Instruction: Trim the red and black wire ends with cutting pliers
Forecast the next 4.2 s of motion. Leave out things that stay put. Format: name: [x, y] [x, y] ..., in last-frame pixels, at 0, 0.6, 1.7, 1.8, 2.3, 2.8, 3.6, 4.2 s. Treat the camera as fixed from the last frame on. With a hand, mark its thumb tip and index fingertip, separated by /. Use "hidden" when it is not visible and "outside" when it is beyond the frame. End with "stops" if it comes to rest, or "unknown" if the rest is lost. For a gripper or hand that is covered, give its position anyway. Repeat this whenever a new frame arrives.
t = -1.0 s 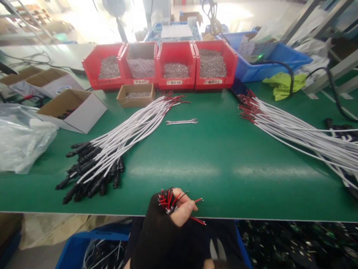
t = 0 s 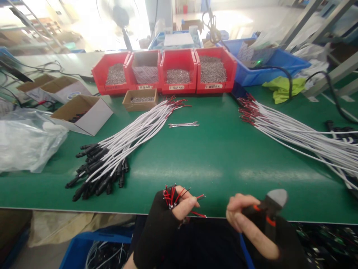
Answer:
orange and black cutting pliers: [271, 209] [213, 192] [221, 213] [220, 215] [213, 220] stops
left hand: [193, 197]/[192, 209] [200, 204]/[199, 215] [193, 196]/[193, 209] [193, 196]/[194, 210] [194, 197]/[198, 212] [193, 196]/[198, 211] [194, 195]/[198, 210] [193, 199]/[193, 217]
right hand: [230, 204]/[225, 202] [190, 191]/[191, 199] [210, 220]/[207, 232] [209, 225]/[208, 238] [202, 227]/[199, 240] [201, 227]/[201, 242] [204, 223]/[205, 248] [201, 226]/[207, 255]

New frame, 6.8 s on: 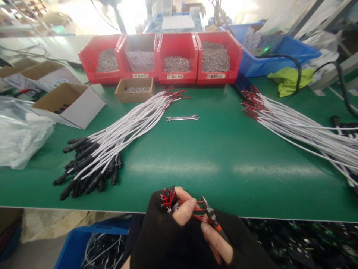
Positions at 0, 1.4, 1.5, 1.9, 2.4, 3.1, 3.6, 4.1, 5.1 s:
orange and black cutting pliers: [212, 216] [249, 205] [225, 210] [202, 199] [219, 192] [231, 192] [210, 216] stops
bundle of red and black wires: [171, 203] [179, 202] [182, 202] [185, 204] [182, 204] [172, 202] stops
left hand: [193, 199]/[193, 215] [196, 200]/[194, 205] [200, 202]/[196, 205] [203, 200]/[202, 206] [203, 203]/[195, 210] [195, 194]/[198, 207] stops
right hand: [200, 217]/[208, 248] [214, 199]/[213, 204] [204, 204]/[202, 201] [191, 199]/[191, 193] [198, 193]/[198, 196] [210, 194]/[204, 207] [194, 218]/[198, 242] [194, 224]/[195, 247] [196, 219]/[187, 219]

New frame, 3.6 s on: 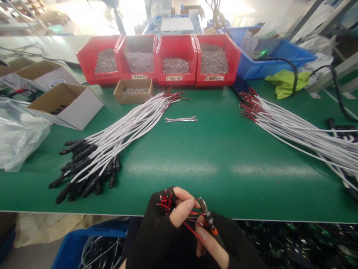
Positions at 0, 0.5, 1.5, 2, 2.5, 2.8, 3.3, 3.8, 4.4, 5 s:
orange and black cutting pliers: [209, 218] [208, 219] [209, 219] [213, 215] [209, 219] [209, 219] [209, 218] [226, 202] [227, 228] [198, 208]
bundle of red and black wires: [170, 205] [170, 205] [170, 206] [170, 205] [170, 206] [170, 206] [170, 205] [171, 205] [170, 201] [182, 206]
left hand: [194, 198]/[197, 211] [194, 198]/[197, 212] [195, 199]/[197, 212] [194, 199]/[196, 213] [194, 199]/[196, 213] [194, 199]/[198, 211] [194, 199]/[197, 212] [194, 200]/[193, 215] [188, 195]/[180, 202] [201, 202]/[195, 214]
right hand: [193, 221]/[196, 245] [193, 227]/[194, 250] [194, 222]/[186, 222] [196, 220]/[201, 256] [195, 225]/[187, 234] [194, 221]/[183, 219] [194, 219]/[181, 222] [203, 203]/[198, 202] [205, 220]/[203, 236] [188, 211]/[186, 201]

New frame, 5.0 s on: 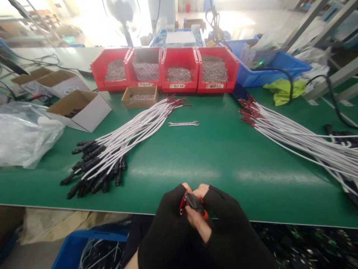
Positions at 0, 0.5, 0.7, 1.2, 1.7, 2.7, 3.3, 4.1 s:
orange and black cutting pliers: [199, 206] [200, 204] [200, 204] [203, 204] [213, 196] [213, 218] [211, 223] [211, 223]
bundle of red and black wires: [184, 204] [186, 204] [185, 204] [185, 205] [183, 204] [177, 209] stops
right hand: [189, 208]/[188, 199] [192, 206]/[193, 192] [193, 208]/[193, 193] [192, 203]/[191, 194] [194, 202]/[196, 195] [200, 221]/[198, 241] [198, 239]/[194, 231] [197, 229]/[190, 227]

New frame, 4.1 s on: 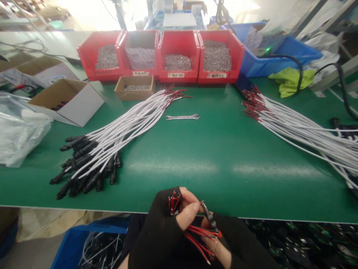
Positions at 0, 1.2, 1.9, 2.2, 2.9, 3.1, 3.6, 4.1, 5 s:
orange and black cutting pliers: [211, 221] [213, 220] [213, 220] [213, 220] [231, 202] [224, 205] [218, 204] [213, 200] [223, 197]
bundle of red and black wires: [177, 208] [177, 208] [177, 208] [177, 208] [178, 208] [178, 206] [185, 209] [185, 208] [176, 208]
left hand: [198, 202]/[199, 214] [199, 203]/[200, 215] [197, 203]/[199, 216] [199, 203]/[200, 216] [199, 207]/[194, 218] [196, 203]/[192, 217] [201, 207]/[197, 205] [203, 208]/[195, 211] [194, 203]/[190, 217]
right hand: [197, 229]/[190, 226] [202, 225]/[195, 233] [197, 225]/[199, 259] [196, 229]/[199, 252] [206, 198]/[200, 206] [202, 203]/[198, 216] [199, 203]/[197, 193] [196, 202]/[196, 194] [203, 202]/[199, 212]

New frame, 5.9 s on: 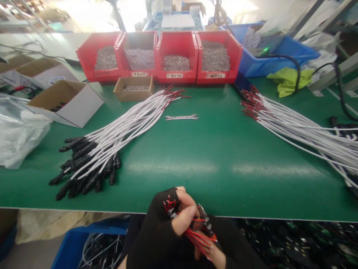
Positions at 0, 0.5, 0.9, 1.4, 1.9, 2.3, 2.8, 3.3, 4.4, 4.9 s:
orange and black cutting pliers: [208, 223] [208, 224] [208, 222] [208, 222] [209, 223] [209, 224] [210, 221] [223, 209] [219, 198] [232, 205]
left hand: [194, 205]/[193, 221] [195, 205]/[196, 222] [195, 205]/[195, 221] [194, 208]/[189, 224] [194, 208]/[191, 223] [196, 208]/[191, 223] [195, 208]/[190, 223] [197, 214]/[188, 227] [197, 216]/[189, 215] [199, 205]/[195, 214]
right hand: [192, 233]/[188, 220] [192, 228]/[187, 221] [193, 233]/[189, 219] [197, 234]/[192, 224] [184, 226]/[182, 220] [192, 234]/[175, 233] [194, 217]/[185, 228] [200, 209]/[200, 211] [199, 205]/[200, 198] [209, 205]/[203, 218]

